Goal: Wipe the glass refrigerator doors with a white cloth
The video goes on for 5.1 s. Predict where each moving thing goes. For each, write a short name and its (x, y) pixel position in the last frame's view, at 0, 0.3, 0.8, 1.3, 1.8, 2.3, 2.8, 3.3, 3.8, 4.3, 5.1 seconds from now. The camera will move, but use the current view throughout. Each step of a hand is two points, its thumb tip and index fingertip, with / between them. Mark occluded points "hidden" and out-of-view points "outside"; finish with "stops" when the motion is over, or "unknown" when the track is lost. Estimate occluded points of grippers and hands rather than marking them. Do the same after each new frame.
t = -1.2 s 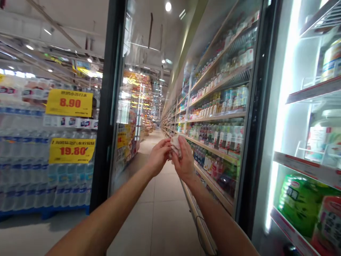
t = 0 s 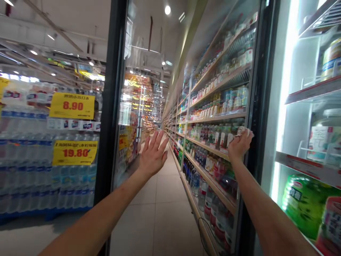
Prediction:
white cloth: (243, 134) (193, 136) (198, 143) (213, 151) (236, 171) (234, 178) (197, 190) (163, 205) (154, 188) (123, 175) (118, 154)
left hand: (165, 151)/(169, 139) (165, 152)/(169, 139) (166, 155)/(169, 141) (166, 165)/(170, 151) (173, 178)/(177, 166) (174, 191)/(181, 179) (163, 211)/(170, 198) (129, 220)/(135, 201) (121, 221)/(122, 202) (104, 216)/(100, 198) (112, 188)/(107, 170)
right hand: (234, 137)/(242, 128) (197, 145)/(195, 135) (199, 152)/(197, 141) (208, 159)/(209, 149) (226, 174)/(232, 165) (221, 183)/(228, 174) (193, 200)/(197, 189) (166, 212)/(158, 204) (153, 201)/(145, 196) (122, 201)/(113, 193) (120, 163)/(112, 154)

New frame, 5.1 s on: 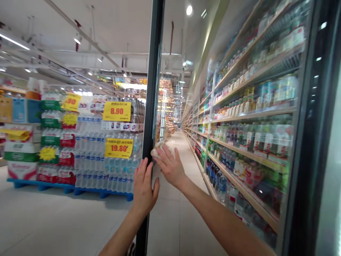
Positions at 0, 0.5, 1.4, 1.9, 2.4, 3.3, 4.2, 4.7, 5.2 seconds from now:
white cloth: (158, 149) (169, 119) (228, 125) (276, 139) (276, 149) (236, 176) (249, 195) (246, 195) (252, 191)
left hand: (156, 177)/(153, 162) (161, 158)/(158, 143) (196, 142)/(193, 127) (197, 145)/(196, 130) (198, 154)/(199, 140) (204, 175)/(211, 164) (205, 188)/(210, 176) (203, 193)/(209, 182) (202, 194)/(208, 183)
right hand: (160, 157)/(154, 149) (168, 135)/(162, 126) (234, 134)/(232, 122) (262, 147)/(267, 135) (267, 158)/(269, 146) (240, 186)/(235, 174) (242, 204)/(244, 191) (238, 205)/(240, 192) (237, 201)/(244, 189)

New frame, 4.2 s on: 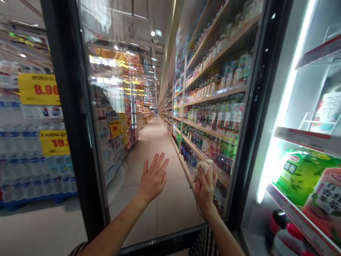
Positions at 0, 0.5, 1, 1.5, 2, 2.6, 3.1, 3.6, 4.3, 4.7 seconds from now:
white cloth: (206, 170) (203, 170) (207, 166) (189, 155) (214, 153) (221, 156) (224, 152) (201, 148) (215, 139) (205, 141)
left hand: (165, 172)/(169, 160) (163, 178)/(168, 166) (162, 179)/(167, 167) (162, 178)/(167, 166) (162, 179)/(167, 166) (162, 179)/(167, 167) (162, 179)/(168, 167) (162, 179)/(168, 167) (156, 156)/(158, 142) (156, 156)/(157, 142)
right hand: (199, 178)/(201, 167) (196, 180)/(198, 169) (195, 177)/(201, 166) (179, 163)/(184, 152) (208, 157)/(222, 149) (211, 159)/(221, 150) (218, 153)/(228, 145) (197, 154)/(202, 142) (208, 145)/(213, 134) (204, 146)/(207, 134)

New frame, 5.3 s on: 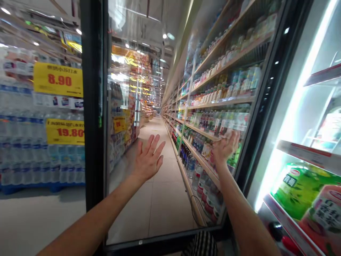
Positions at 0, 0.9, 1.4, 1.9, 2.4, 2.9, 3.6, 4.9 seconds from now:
white cloth: (228, 139) (220, 129) (222, 128) (220, 124) (214, 120) (201, 122) (211, 116) (200, 114)
left hand: (162, 155)/(166, 142) (161, 156)/(165, 143) (161, 156)/(165, 143) (161, 156)/(165, 143) (161, 156)/(165, 143) (160, 137)/(162, 124) (159, 130)/(160, 114) (159, 130)/(161, 114)
right hand: (219, 141)/(228, 130) (214, 133)/(220, 121) (214, 130)/(220, 118) (210, 128)/(219, 116) (206, 125)/(214, 113) (198, 128)/(201, 115) (207, 124)/(210, 111) (202, 120)/(202, 107)

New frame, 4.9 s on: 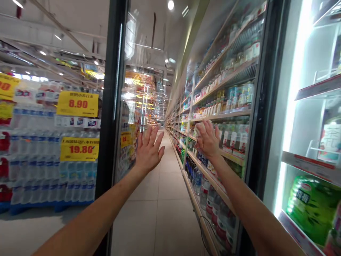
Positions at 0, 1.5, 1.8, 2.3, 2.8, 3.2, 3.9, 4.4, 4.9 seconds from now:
white cloth: (200, 130) (213, 138) (206, 148) (228, 151) (232, 155) (222, 155) (213, 166) (200, 168) (202, 156)
left hand: (164, 147)/(165, 132) (164, 147)/(165, 133) (165, 148)/(165, 133) (164, 149)/(165, 135) (164, 149)/(165, 135) (163, 149)/(165, 136) (163, 151)/(165, 137) (163, 159)/(167, 145) (160, 168)/(164, 155)
right hand: (203, 135)/(202, 123) (206, 146)/(207, 135) (205, 155)/(205, 143) (220, 155)/(224, 144) (223, 158)/(229, 148) (216, 161)/(220, 150) (212, 170)/(214, 160) (202, 174)/(202, 163) (197, 162)/(198, 151)

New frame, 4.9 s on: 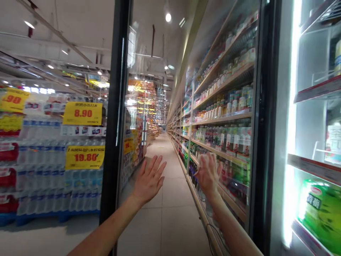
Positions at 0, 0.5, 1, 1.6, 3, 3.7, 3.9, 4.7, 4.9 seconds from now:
white cloth: (204, 161) (205, 138) (171, 129) (131, 131) (200, 113) (242, 123) (217, 120) (202, 95) (161, 97)
left hand: (164, 176)/(167, 162) (153, 177)/(156, 163) (138, 170)/(139, 155) (116, 150)/(108, 133) (171, 129)/(167, 112) (176, 129)/(173, 112) unknown
right hand: (200, 168)/(200, 157) (194, 148)/(197, 135) (169, 140)/(165, 127) (133, 141)/(123, 131) (200, 119)/(201, 105) (235, 126)/(240, 114) (219, 126)/(220, 113) (199, 100)/(202, 87) (165, 105)/(159, 91)

